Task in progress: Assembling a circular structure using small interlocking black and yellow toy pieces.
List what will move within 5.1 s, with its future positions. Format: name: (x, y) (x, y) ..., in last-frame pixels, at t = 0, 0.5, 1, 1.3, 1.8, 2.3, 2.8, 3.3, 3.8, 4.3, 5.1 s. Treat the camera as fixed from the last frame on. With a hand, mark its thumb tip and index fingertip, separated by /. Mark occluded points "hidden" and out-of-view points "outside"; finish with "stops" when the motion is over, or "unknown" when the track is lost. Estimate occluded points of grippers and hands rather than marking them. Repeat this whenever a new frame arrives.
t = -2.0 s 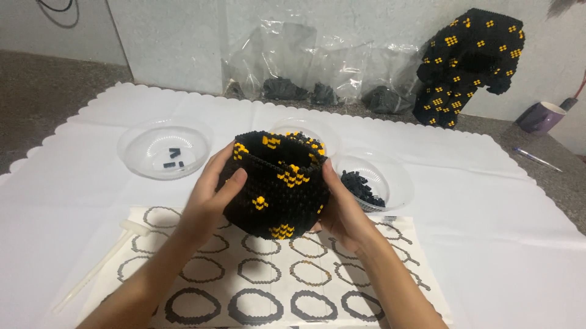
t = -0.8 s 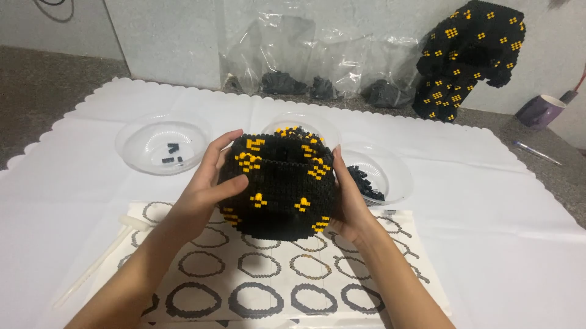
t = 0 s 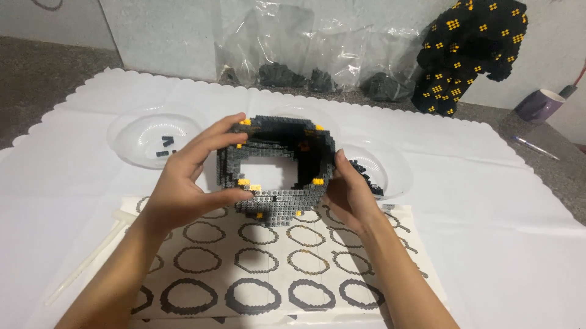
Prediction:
black and yellow ring-shaped brick structure: (275, 170) (275, 173) (271, 173) (269, 174) (266, 173) stops
small black brick: hidden hidden hidden hidden hidden hidden hidden hidden (360, 175) (343, 157) (302, 170)
left hand: (248, 201)/(246, 139) (247, 204)/(251, 144) (242, 206)/(247, 137) (233, 207)/(244, 135) (238, 205)/(242, 135) (237, 205)/(243, 138) (237, 207)/(243, 139) (227, 207)/(235, 182) (229, 206)/(231, 192) (231, 209)/(231, 192) (245, 179)/(238, 169)
right hand: (341, 150)/(310, 153) (329, 161)/(317, 143) (326, 168)/(314, 141) (323, 167)/(312, 144) (311, 183)/(315, 141) (299, 200)/(313, 137) (289, 203)/(311, 136) (359, 157)/(362, 139) (366, 178)/(363, 166) (345, 159)/(344, 150) (309, 176)/(310, 165)

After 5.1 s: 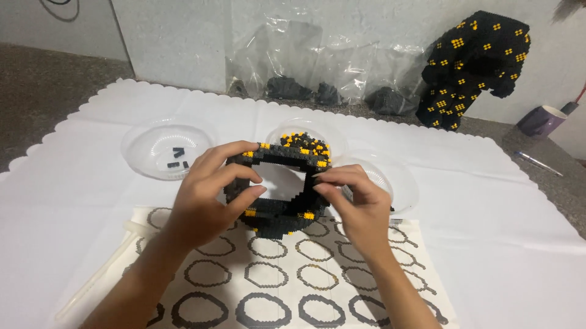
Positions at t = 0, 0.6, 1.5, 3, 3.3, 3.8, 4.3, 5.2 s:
small black brick: (314, 184) (297, 194) hidden hidden hidden hidden hidden hidden
left hand: (259, 191)/(252, 182) (270, 188)/(267, 171) (298, 210)/(292, 203) (294, 221)/(290, 215) (296, 222)/(291, 217) (290, 226)/(288, 225) stops
right hand: (321, 189)/(322, 179) (299, 201)/(305, 182) (299, 204)/(311, 179) (328, 177)/(315, 159) (328, 178)/(317, 160) (326, 181)/(322, 161) (336, 168)/(321, 155) (335, 172)/(324, 158)

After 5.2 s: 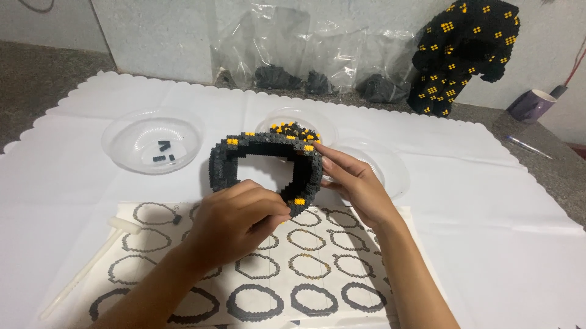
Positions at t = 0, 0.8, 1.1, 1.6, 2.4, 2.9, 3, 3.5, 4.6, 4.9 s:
left hand: (284, 217)/(280, 215) (284, 219)/(280, 216) (284, 219)/(278, 217) (284, 220)/(279, 218) (284, 220)/(280, 217) (286, 220)/(279, 219) (285, 220)/(279, 220) (285, 219)/(281, 219) (284, 223)/(292, 214) (249, 225)/(247, 213)
right hand: (327, 160)/(315, 146) (326, 161)/(315, 146) (325, 162)/(314, 147) (326, 161)/(314, 147) (326, 161)/(314, 146) (326, 161)/(314, 146) (326, 161)/(314, 146) (326, 161)/(314, 146) (326, 161)/(314, 145) (314, 170)/(310, 145)

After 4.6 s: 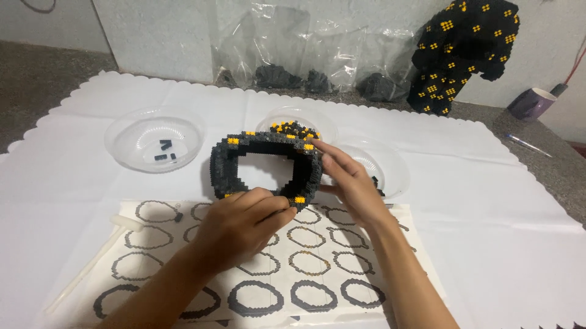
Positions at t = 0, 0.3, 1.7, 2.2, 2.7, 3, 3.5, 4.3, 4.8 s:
small white plastic mallet: (95, 258) (95, 258) (271, 245) (268, 236) (270, 240) (267, 232) (266, 230) (277, 237) (114, 248)
left hand: (283, 220)/(291, 211) (248, 221)/(247, 210) (280, 259)/(284, 238) (278, 256)/(284, 235) (273, 254)/(278, 234) (265, 251)/(271, 230) (263, 251)/(270, 231) (258, 264)/(264, 244) (119, 241)/(123, 229)
right hand: (324, 159)/(313, 143) (313, 168)/(309, 143) stops

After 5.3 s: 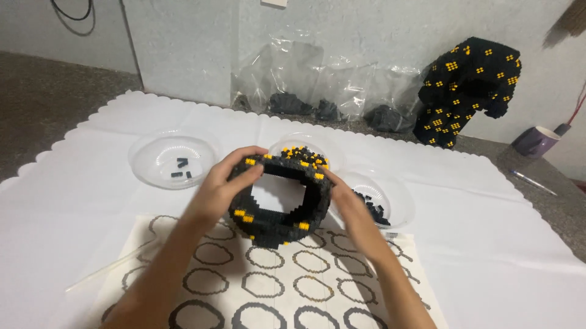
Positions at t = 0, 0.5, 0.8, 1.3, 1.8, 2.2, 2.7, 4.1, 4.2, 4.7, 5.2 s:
small black brick: hidden hidden (314, 152) (336, 137) (304, 195) (304, 208) (292, 196) (283, 225) (283, 224) hidden hidden
left hand: (260, 172)/(267, 157) (258, 176)/(263, 159) (257, 175)/(262, 158) (258, 173)/(263, 157) (260, 173)/(259, 152) (299, 212)/(302, 198) (290, 201)/(287, 194) (283, 235)/(276, 221) (282, 235)/(276, 221) (281, 229)/(279, 221) (280, 231)/(275, 224)
right hand: (338, 187)/(328, 172) (321, 166)/(314, 162) (319, 157)/(316, 149) (343, 129)/(332, 136) (311, 199)/(313, 170) (306, 206)/(328, 147) (319, 189)/(332, 150) (313, 203)/(314, 161) stops

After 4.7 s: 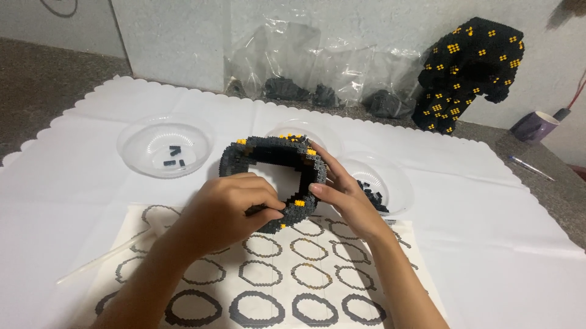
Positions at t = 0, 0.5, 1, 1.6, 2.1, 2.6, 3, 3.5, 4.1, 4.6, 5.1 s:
small white plastic mallet: (117, 249) (117, 249) (117, 249) (117, 249) (117, 249) (117, 249) (117, 249) (117, 249) (117, 249) (117, 249) (265, 244)
left hand: (279, 217)/(276, 209) (278, 218)/(273, 212) (275, 216)/(271, 214) (273, 216)/(268, 217) (278, 217)/(268, 217) (279, 217)/(271, 220) (279, 221)/(273, 216) (280, 222)/(279, 215) (283, 221)/(279, 215) (121, 244)/(103, 227) (257, 266)/(263, 250)

